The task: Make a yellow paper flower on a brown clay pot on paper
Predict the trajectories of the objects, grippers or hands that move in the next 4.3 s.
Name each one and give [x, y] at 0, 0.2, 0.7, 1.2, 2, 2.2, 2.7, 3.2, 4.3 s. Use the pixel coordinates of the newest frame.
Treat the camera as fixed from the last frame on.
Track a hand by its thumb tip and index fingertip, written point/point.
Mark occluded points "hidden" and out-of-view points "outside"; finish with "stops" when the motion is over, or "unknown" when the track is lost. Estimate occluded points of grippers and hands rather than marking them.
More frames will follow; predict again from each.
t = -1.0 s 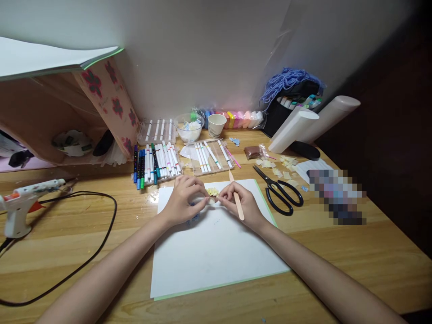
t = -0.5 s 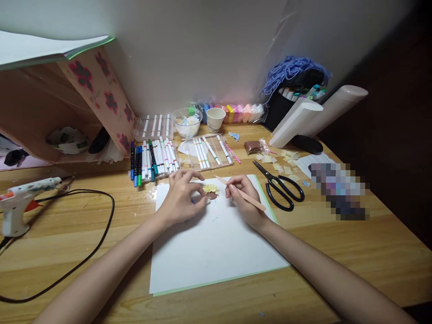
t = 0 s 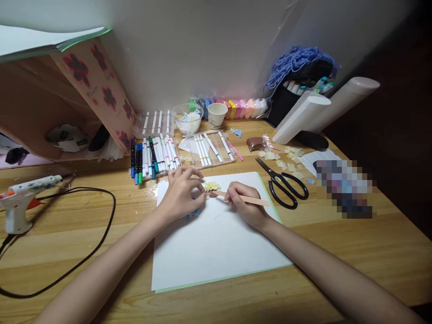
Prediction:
wooden craft stick tool: [243, 198] [239, 202] [234, 204] [238, 204] [235, 202] [234, 202] [231, 198] [225, 175] [222, 179]
left hand: [205, 192]/[203, 196] [204, 191]/[204, 194] [204, 191]/[204, 194] [205, 192]/[204, 195] [197, 177]/[197, 185] [192, 174]/[193, 184] [191, 174]/[192, 185] stops
right hand: [228, 190]/[227, 202] [223, 195]/[223, 206] [219, 198]/[219, 207] [224, 196]/[223, 208] [221, 195]/[219, 205] [219, 194]/[219, 204] [217, 190]/[218, 201] [210, 171]/[213, 187] [205, 175]/[211, 191]

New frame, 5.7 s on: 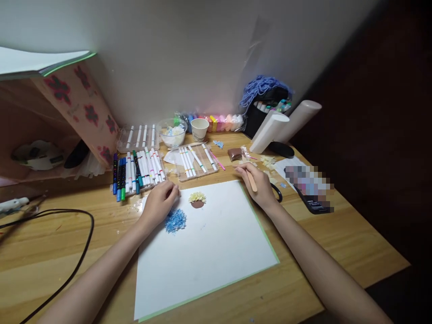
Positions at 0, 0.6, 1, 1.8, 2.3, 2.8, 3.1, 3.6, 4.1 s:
wooden craft stick tool: [250, 175] [263, 165] [274, 167] [269, 170] [273, 170] [279, 169] [241, 192] [225, 215] [235, 195]
small yellow paper piece: hidden hidden hidden hidden [258, 169] [259, 168] [221, 194] [208, 215] [201, 204]
left hand: [178, 187]/[178, 197] [180, 186]/[178, 197] [180, 186]/[179, 197] [180, 187]/[178, 197] [180, 187]/[179, 197] [179, 187]/[178, 197] [193, 194]/[195, 193] [206, 213]/[204, 219] [198, 207]/[193, 211]
right hand: [240, 170]/[236, 171] [255, 166]/[255, 166] [257, 165]/[263, 164] [259, 174]/[262, 172] [258, 171]/[266, 171] [258, 169]/[269, 169] [221, 198]/[234, 195] [207, 224]/[217, 221] [230, 182]/[218, 191]

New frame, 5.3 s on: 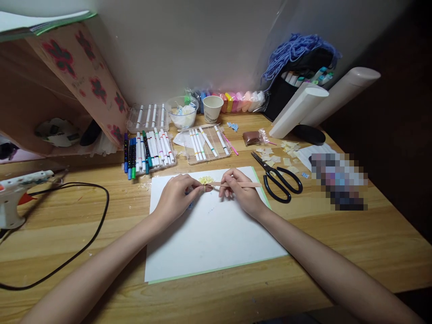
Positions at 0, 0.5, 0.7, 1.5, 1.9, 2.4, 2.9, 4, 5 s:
wooden craft stick tool: [236, 185] [232, 188] [232, 187] [233, 187] [230, 188] [210, 171] [223, 173] [237, 171] [291, 152]
left hand: [203, 188]/[203, 191] [202, 186]/[201, 188] [203, 186]/[201, 188] [185, 168]/[188, 176] stops
right hand: [225, 177]/[224, 184] [221, 181]/[222, 188] [220, 181]/[221, 188] [220, 181]/[220, 187] [217, 182]/[217, 189] [200, 166]/[208, 181] [208, 169]/[212, 182] [223, 165]/[221, 176] [268, 152]/[277, 154]

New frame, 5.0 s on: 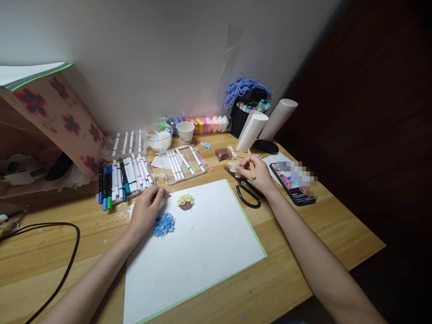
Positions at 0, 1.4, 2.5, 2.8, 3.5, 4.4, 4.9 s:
wooden craft stick tool: [252, 165] [218, 193] stops
black scissors: [243, 185] [242, 185] [247, 200] [244, 199] [243, 197] [248, 199] [249, 189]
small yellow paper piece: [238, 167] [201, 185] [226, 170] [225, 170] [221, 173] [198, 148] [149, 128]
left hand: [164, 189]/[167, 196] [205, 185]/[200, 191] [231, 176]/[222, 177] [230, 175]/[220, 178] [224, 179]/[213, 181] [198, 152]/[197, 153] [146, 135]/[154, 132]
right hand: [236, 167]/[242, 167] [248, 191]/[251, 188] [263, 196]/[236, 210] [258, 200]/[235, 212] [253, 196]/[236, 209] [264, 181]/[246, 208] [273, 177]/[245, 202]

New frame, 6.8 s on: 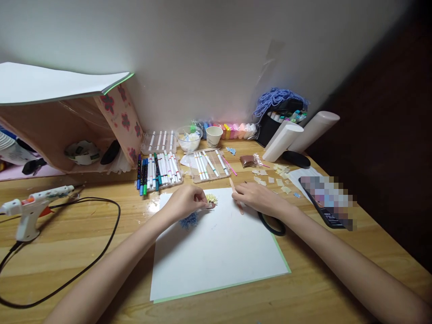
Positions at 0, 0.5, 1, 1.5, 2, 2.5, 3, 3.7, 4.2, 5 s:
wooden craft stick tool: [235, 192] [238, 199] [246, 204] [239, 211] [238, 210] [238, 210] [231, 210] [232, 192] [230, 197] [227, 200]
left hand: [209, 204]/[204, 206] [213, 202]/[204, 205] [213, 202]/[210, 204] [212, 201]/[210, 203] [204, 180]/[201, 189] [198, 178]/[195, 189] stops
right hand: [239, 197]/[240, 200] [240, 204]/[241, 207] [243, 202]/[239, 201] [233, 210]/[229, 214] [233, 209]/[230, 213] [232, 208]/[229, 212] [227, 206]/[225, 212] [226, 188]/[226, 200] [221, 194]/[223, 206] [220, 196]/[223, 212]

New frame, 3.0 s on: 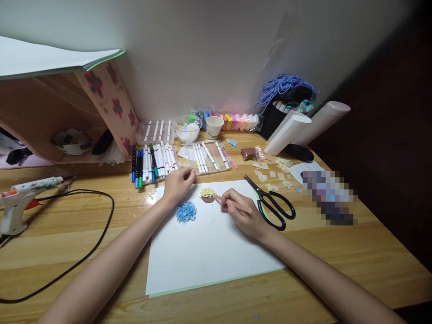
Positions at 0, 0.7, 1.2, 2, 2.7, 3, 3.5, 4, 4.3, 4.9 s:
wooden craft stick tool: [231, 204] [233, 186] [230, 190] [227, 194] [227, 195] [276, 191] [278, 170] [292, 172] [294, 171] [271, 186]
small yellow paper piece: hidden hidden hidden hidden hidden hidden [263, 174] [271, 172] [271, 171] [216, 186]
left hand: [194, 171]/[194, 182] [194, 171]/[194, 182] [194, 171]/[193, 182] [194, 171]/[194, 182] [194, 171]/[194, 182] [194, 170]/[194, 181] [257, 176]/[253, 180] [263, 175]/[260, 175] [272, 172]/[264, 177] [215, 183]/[210, 186]
right hand: [227, 200]/[224, 206] [226, 181]/[225, 194] [221, 187]/[222, 200] [220, 190]/[222, 206] [219, 189]/[221, 203] [260, 179]/[249, 188] [268, 176]/[267, 176] [275, 171]/[282, 174] [279, 172]/[285, 174] [280, 176]/[256, 181]

